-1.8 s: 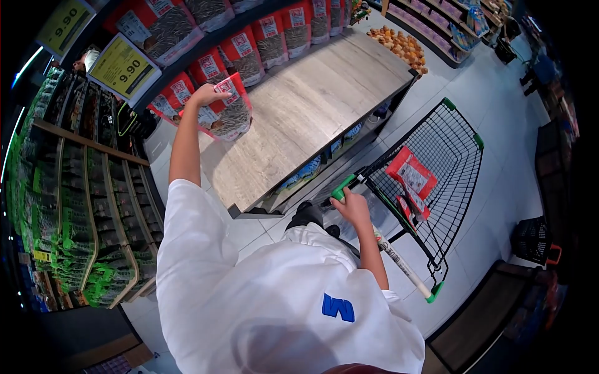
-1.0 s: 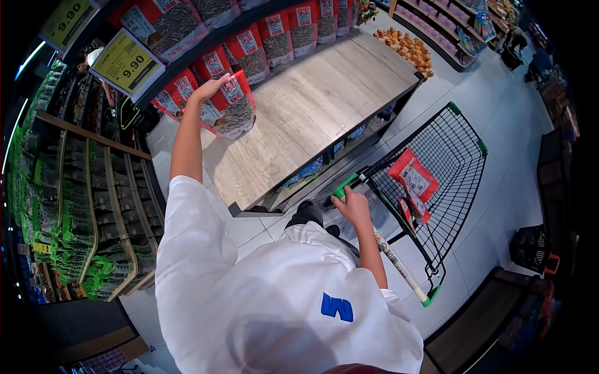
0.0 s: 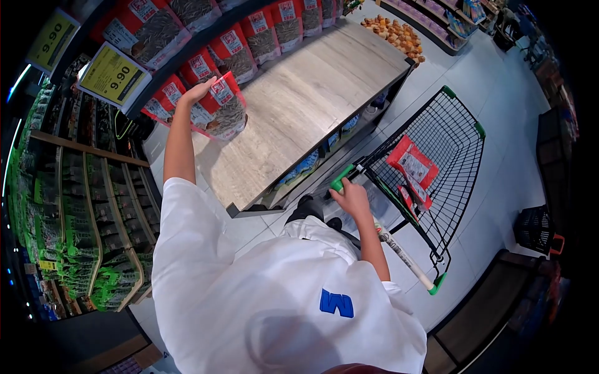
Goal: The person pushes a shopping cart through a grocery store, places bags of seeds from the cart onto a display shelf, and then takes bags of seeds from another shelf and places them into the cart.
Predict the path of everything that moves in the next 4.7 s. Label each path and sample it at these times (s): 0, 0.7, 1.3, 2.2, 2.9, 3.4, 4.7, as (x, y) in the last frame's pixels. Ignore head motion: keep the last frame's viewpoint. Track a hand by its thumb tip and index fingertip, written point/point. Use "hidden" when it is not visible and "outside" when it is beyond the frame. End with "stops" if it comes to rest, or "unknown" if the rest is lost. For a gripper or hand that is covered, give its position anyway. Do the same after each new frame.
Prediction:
red bag of sunflower seeds: (407, 201) (407, 201) (407, 201) (403, 197) (403, 197) (420, 189) (309, 99)
left hand: (215, 74)/(215, 86) (214, 77)/(217, 86) (204, 77)/(203, 90) (198, 77)/(201, 90) (207, 74)/(201, 83) (298, 94)/(297, 82) (291, 120)/(294, 116)
right hand: (332, 191)/(343, 187) (332, 193)/(344, 190) (328, 205)/(336, 201) (404, 203)/(409, 202) (409, 208)/(408, 208) (445, 204)/(446, 197) (427, 185)/(421, 180)

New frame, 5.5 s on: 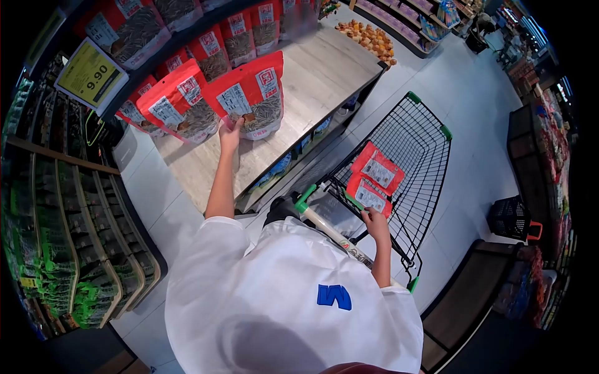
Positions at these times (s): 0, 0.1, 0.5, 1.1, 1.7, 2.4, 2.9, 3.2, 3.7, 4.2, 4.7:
black shopping cart with green trim: (393, 178) (393, 178) (393, 178) (393, 178) (393, 178) (393, 178) (393, 178) (393, 178) (393, 178) (393, 178) (432, 119)
red bag of sunflower seeds: (250, 97) (250, 97) (244, 74) stops
red bag of sunflower seeds: (370, 197) (370, 197) (370, 197) (370, 197) (372, 195) (381, 177) (418, 180) (431, 172) (351, 50) (281, 41) (277, 47)
left hand: (242, 118)/(237, 119) (242, 118)/(236, 116) (239, 93)/(231, 102) (242, 108)/(227, 105) (275, 140)/(266, 126) (275, 140)/(264, 126) (274, 140)/(262, 127) (273, 139)/(261, 127) (272, 138)/(261, 127) (270, 136)/(262, 124) (280, 125)/(271, 114)
right hand: (363, 213)/(366, 209) (363, 212)/(366, 209) (364, 213)/(367, 210) (368, 204)/(369, 207) (349, 187)/(352, 189) (384, 189)/(385, 188) (444, 184)/(442, 186) (465, 167)/(460, 166) (381, 29)/(377, 33) (309, 20)/(305, 23) (387, 112)/(393, 107)

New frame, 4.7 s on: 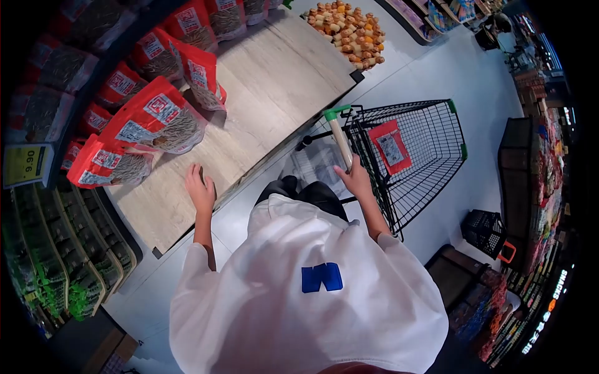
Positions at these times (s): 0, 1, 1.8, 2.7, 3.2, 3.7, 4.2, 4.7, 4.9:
black shopping cart with green trim: (407, 159) (433, 148) (436, 135) (420, 122) stops
red bag of sunflower seeds: (390, 147) (390, 147) (404, 143) (294, 92) (292, 93) (289, 89) (288, 86) (286, 81) (286, 79)
left hand: (208, 174)/(198, 163) (373, 144)/(368, 140) (366, 135)/(362, 133) (258, 68)/(295, 57) (249, 74)/(284, 61) (260, 78)/(288, 68) (260, 81)/(284, 69) unknown
right hand: (341, 160)/(354, 152) (414, 159)/(416, 164) (422, 143)/(423, 148) (333, 117)/(330, 108) (300, 96)/(303, 59) (296, 104)/(290, 69) (291, 105)/(287, 74) (291, 108)/(286, 74) (290, 110)/(285, 75)

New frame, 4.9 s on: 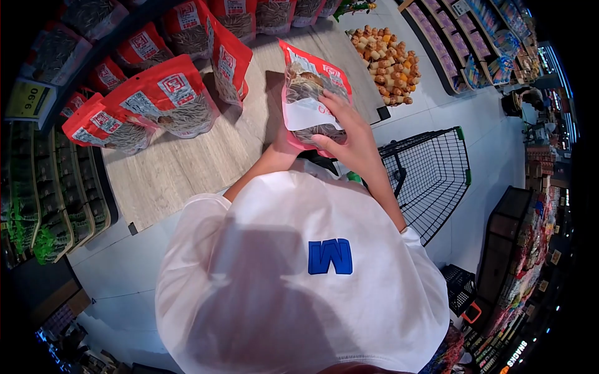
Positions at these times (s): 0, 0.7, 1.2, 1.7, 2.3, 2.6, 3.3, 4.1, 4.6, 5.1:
red bag of sunflower seeds: (314, 95) (309, 87) (312, 86) (329, 94) stops
left hand: (291, 90)/(319, 84) (273, 89)/(301, 81) (272, 93)/(299, 84) (294, 97)/(307, 98) (317, 127)/(318, 124) (316, 130)/(317, 126) (313, 130)/(315, 127) (313, 130)/(315, 129) (315, 131)/(317, 123) (308, 133)/(308, 131)
right hand: (317, 138)/(325, 100) (362, 103)/(362, 89) (352, 106)/(344, 100) (359, 105)/(348, 100) stops

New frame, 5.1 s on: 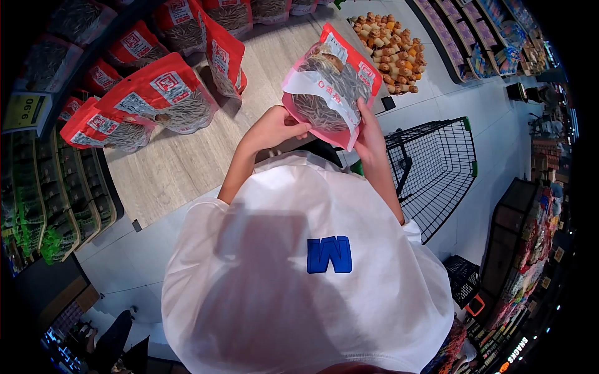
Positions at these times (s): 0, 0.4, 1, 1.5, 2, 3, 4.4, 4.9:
red bag of sunflower seeds: (331, 88) (329, 90) (319, 94) (323, 102) (323, 102) (321, 98) (324, 97) (330, 33)
left hand: (309, 128)/(309, 126) (308, 124)/(308, 128) (299, 115)/(302, 117) (304, 123)/(308, 125) (306, 122)/(309, 125) (303, 114)/(307, 120) (294, 139)/(294, 140) (287, 117)/(291, 113)
right hand: (362, 100)/(351, 94) (360, 100)/(347, 95) (344, 108)/(338, 125) (340, 98)/(344, 89) (343, 88)/(345, 88) (339, 79)/(343, 80) (348, 113)/(339, 108) (350, 69)/(353, 54)

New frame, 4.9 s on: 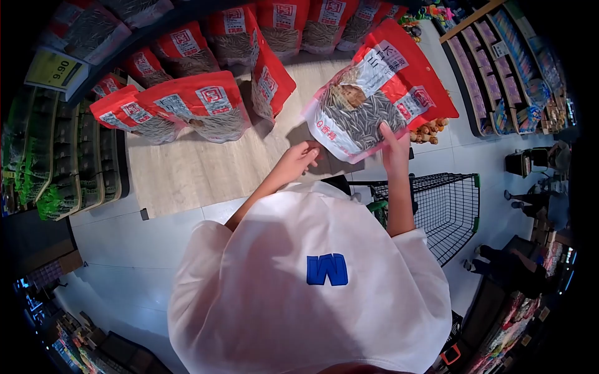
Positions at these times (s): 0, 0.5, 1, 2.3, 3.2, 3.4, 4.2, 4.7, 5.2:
red bag of sunflower seeds: (269, 82) (269, 82) (269, 82) (268, 75) (289, 59) (291, 56) stops
red bag of sunflower seeds: (376, 95) (343, 51) (346, 52) (318, 43) stops
left hand: (317, 154)/(320, 150) (286, 150)/(290, 146) (281, 137)/(282, 129) (271, 143)/(273, 135) (265, 146)/(269, 137) (264, 146)/(268, 137) (250, 148)/(251, 141) (232, 140)/(191, 138) (235, 130)/(183, 128)
right hand: (383, 125)/(388, 110) (353, 76)/(360, 63) (358, 85)/(364, 82) (262, 111)/(275, 89) (302, 89)/(303, 84) (309, 82)/(308, 78) (317, 83)/(319, 72) (324, 93)/(327, 94) (317, 104)/(321, 103)

